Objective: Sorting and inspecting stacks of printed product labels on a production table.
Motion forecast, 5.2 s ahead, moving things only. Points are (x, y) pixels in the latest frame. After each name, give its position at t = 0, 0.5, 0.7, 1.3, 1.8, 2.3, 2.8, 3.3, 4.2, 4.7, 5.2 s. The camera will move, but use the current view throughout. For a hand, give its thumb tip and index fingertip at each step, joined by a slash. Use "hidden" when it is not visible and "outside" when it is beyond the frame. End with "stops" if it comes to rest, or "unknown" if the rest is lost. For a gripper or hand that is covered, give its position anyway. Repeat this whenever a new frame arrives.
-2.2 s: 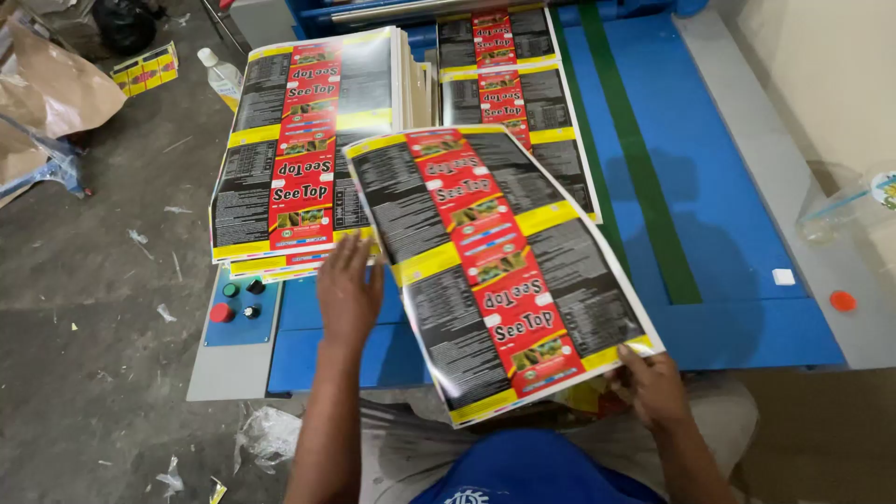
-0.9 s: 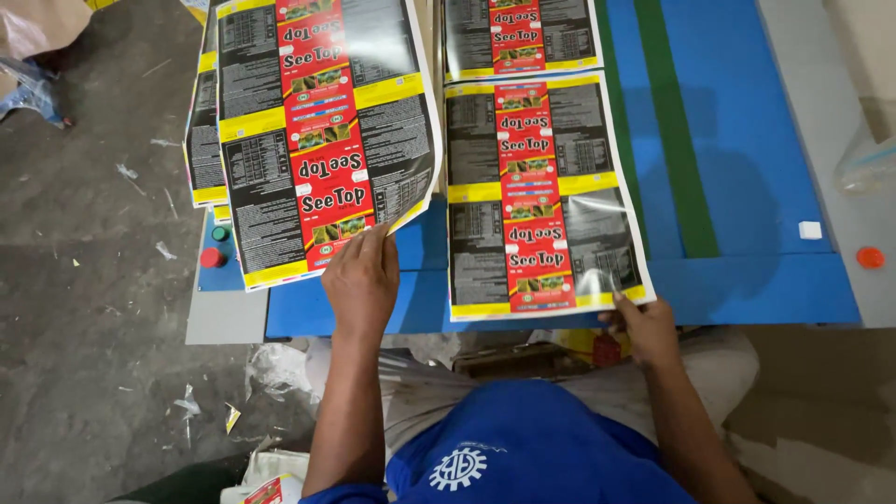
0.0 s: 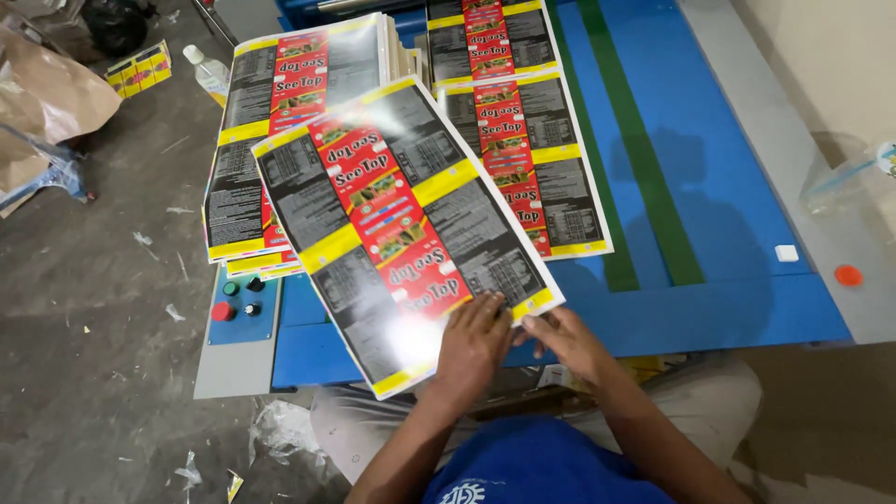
printed See Top label sheet: (384, 214) (452, 243) (493, 241) (543, 266) (500, 248) (470, 138) stops
printed See Top label sheet: (295, 122) (295, 122) (295, 122) (309, 157) (326, 185) (327, 194) (389, 240) (477, 243) (534, 264) (500, 243) (490, 185)
printed See Top label sheet: hidden hidden hidden hidden hidden (282, 147) (282, 147) (282, 147) (303, 171) (312, 193) (311, 198)
left hand: (507, 328)/(503, 310) (385, 261)/(376, 244) (368, 253)/(340, 228) (350, 266)/(347, 254) (392, 295)/(389, 284) (398, 298)/(394, 283) (527, 355)/(520, 327) (372, 252)/(360, 231) (358, 263)/(356, 254) (389, 286)/(385, 277) (416, 301)/(411, 287)
right hand: (528, 320)/(516, 313) (608, 326)/(602, 333) (640, 341)/(633, 344) (682, 379)/(677, 371) (621, 350)/(617, 349) (603, 306)/(601, 293) (540, 326)/(532, 318) (629, 337)/(622, 341) (663, 372)/(657, 367) (609, 329)/(604, 336) (595, 320)/(595, 303)

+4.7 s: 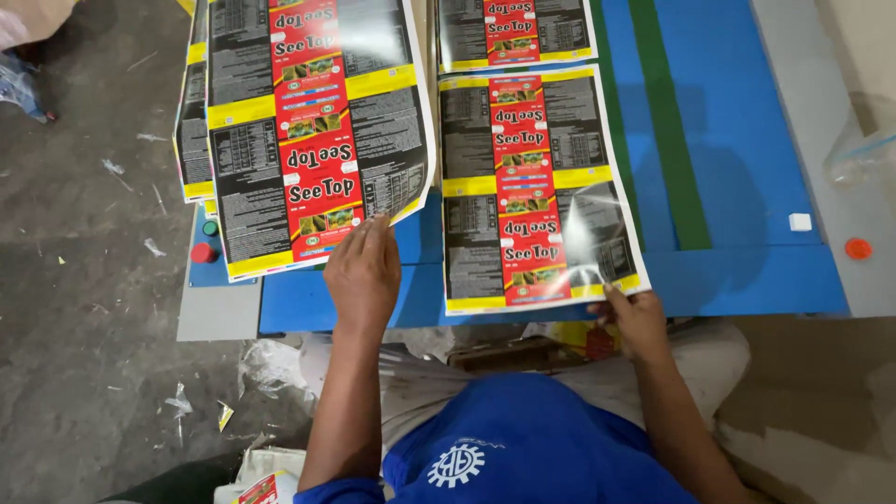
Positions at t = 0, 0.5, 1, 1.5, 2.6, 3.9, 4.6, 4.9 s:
printed See Top label sheet: (525, 182) (527, 106) (527, 106) (527, 106) (527, 106) (527, 106) hidden hidden
printed See Top label sheet: (311, 97) (290, 98) (390, 168) (492, 194) (522, 190) (537, 37) stops
printed See Top label sheet: hidden outside outside outside (294, 85) (426, 184) (558, 193) (555, 216)
printed See Top label sheet: hidden hidden hidden hidden hidden (281, 45) (281, 45) (291, 68)
left hand: (387, 227)/(383, 218) (415, 245)/(411, 230) (522, 309)/(521, 284) (368, 183)/(357, 162) (372, 220)/(365, 207) (465, 255)/(454, 225) (368, 200)/(351, 174) (360, 202)/(355, 188)
right hand: (607, 286)/(601, 293) (594, 276)/(595, 260) (539, 278)/(529, 265) (639, 294)/(640, 271) (620, 299)/(623, 278) (581, 279)/(578, 269) (676, 328)/(671, 323) (672, 338)/(667, 330)

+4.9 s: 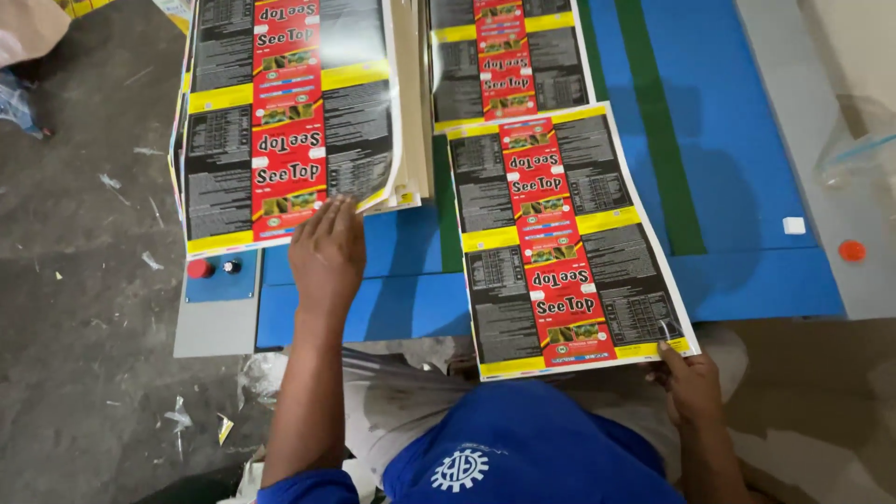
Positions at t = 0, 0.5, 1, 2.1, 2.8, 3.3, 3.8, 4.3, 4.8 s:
printed See Top label sheet: (547, 230) (514, 202) (501, 45) stops
printed See Top label sheet: (287, 85) (305, 107) (311, 118) (510, 200) (536, 222) (513, 204) (507, 37) stops
printed See Top label sheet: hidden hidden outside outside (283, 90) (284, 94) (281, 95) (406, 162) (507, 173)
left hand: (355, 214)/(349, 201) (380, 240)/(377, 227) (395, 254)/(391, 237) (355, 208)/(336, 181) (358, 228)/(348, 210) (359, 238)/(350, 221) (316, 225)/(312, 204) (512, 317)/(511, 287) (406, 247)/(391, 222)
right hand: (662, 345)/(657, 337) (609, 315)/(606, 313) (606, 287)/(609, 273) (636, 310)/(631, 307) (646, 339)/(639, 331) (608, 316)/(604, 313) (607, 302)/(610, 286) (528, 298)/(520, 284) (622, 301)/(617, 301)

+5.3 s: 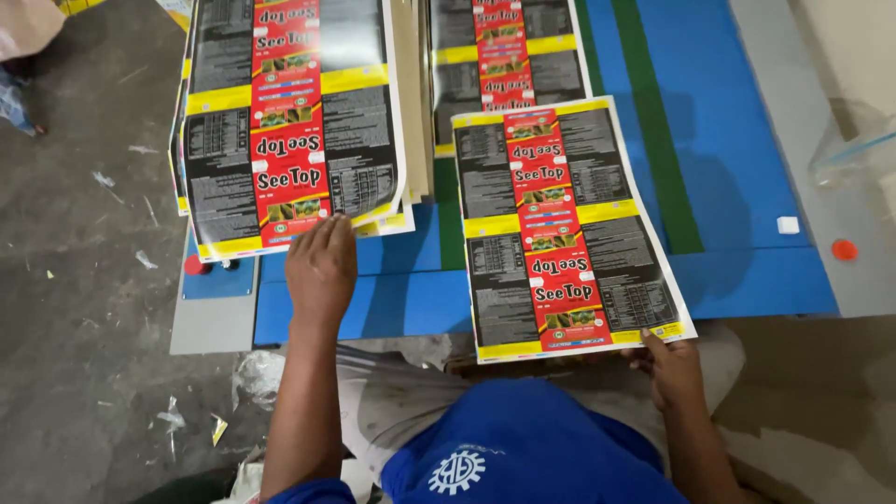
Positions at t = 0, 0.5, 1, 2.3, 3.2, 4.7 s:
printed See Top label sheet: (547, 220) (522, 224) (516, 181) outside stops
printed See Top label sheet: (286, 88) (291, 104) (294, 105) (540, 177) (545, 227) (498, 41)
printed See Top label sheet: hidden (399, 225) (399, 225) (325, 125) (325, 109) (435, 168)
left hand: (350, 230)/(343, 217) (365, 237)/(356, 231) (352, 230)/(346, 223) (405, 276)/(378, 231) (344, 247)/(341, 223) (504, 334)/(498, 293)
right hand: (645, 331)/(641, 325) (616, 340)/(610, 337) (596, 283)/(592, 288) (660, 310)/(656, 302) (652, 336)/(645, 333) (560, 283)/(558, 265)

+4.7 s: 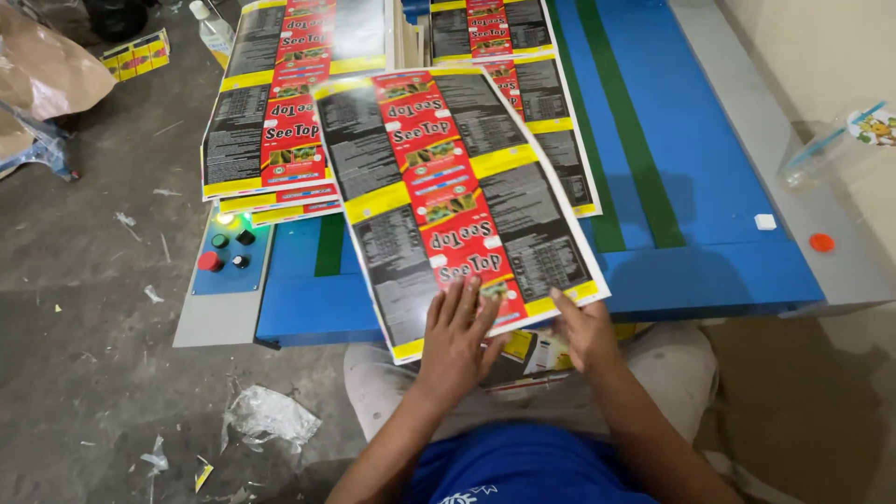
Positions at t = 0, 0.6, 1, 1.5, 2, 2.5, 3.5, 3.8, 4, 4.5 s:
printed See Top label sheet: (440, 182) (534, 238) (533, 241) (519, 214) (515, 183) (508, 150) (501, 65) stops
printed See Top label sheet: (301, 73) (301, 73) (319, 89) (335, 137) (336, 144) (337, 150) (500, 223) (544, 238) (546, 241) (519, 206)
printed See Top label sheet: hidden hidden hidden hidden (322, 42) (322, 42) (322, 42) (322, 42) (343, 55) (365, 80)
left hand: (500, 335)/(495, 294) (378, 203)/(326, 158) (349, 196)/(344, 186) (387, 252)/(382, 241) (386, 256)/(381, 244) (386, 262)/(386, 241) (380, 201)/(369, 176) (380, 196)/(345, 157) (360, 193)/(349, 172) (376, 235)/(369, 222)
right hand: (553, 293)/(551, 278) (635, 349)/(635, 342) (640, 351)/(634, 350) (609, 317)/(605, 314) (593, 266)/(589, 262) (583, 222)/(577, 226) (630, 330)/(629, 320) (661, 358)/(659, 345) (658, 354)/(653, 347) (604, 305)/(602, 303)

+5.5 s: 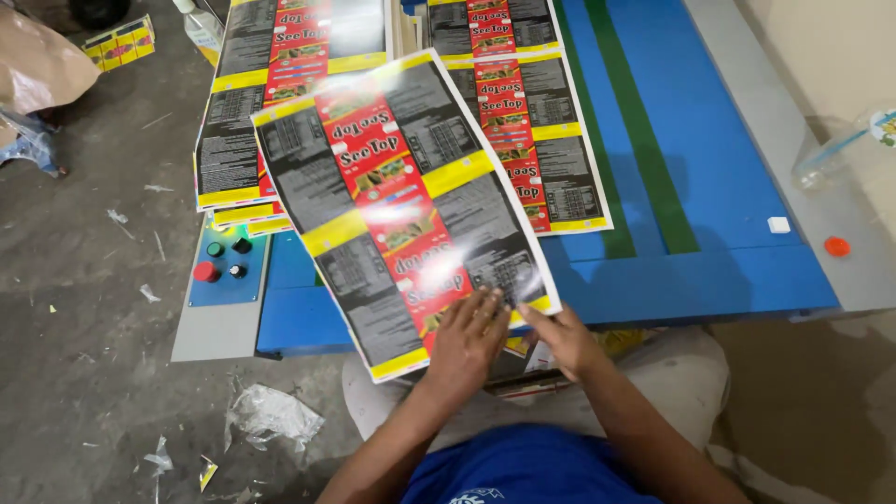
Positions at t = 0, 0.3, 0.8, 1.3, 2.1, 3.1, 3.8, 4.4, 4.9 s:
printed See Top label sheet: (396, 203) (431, 218) (521, 244) (551, 250) (511, 185) (505, 91) stops
printed See Top label sheet: (297, 71) (297, 71) (297, 71) (309, 98) (322, 130) (433, 208) (545, 244) (522, 221) (514, 185)
printed See Top label sheet: hidden hidden hidden hidden hidden (306, 80) (306, 80) (321, 121) (324, 134)
left hand: (503, 332)/(504, 308) (469, 298)/(459, 266) (381, 204)/(335, 162) (347, 203)/(344, 191) (372, 245)/(367, 229) (486, 305)/(477, 272) (369, 211)/(347, 182) (376, 245)/(370, 230) (380, 256)/(375, 240)
right hand: (526, 311)/(524, 303) (579, 306)/(578, 296) (651, 349)/(646, 341) (668, 367)/(665, 359) (598, 267)/(595, 264) (578, 304)/(579, 290) (666, 354)/(662, 346) (621, 325)/(618, 325) (604, 279)/(603, 275)

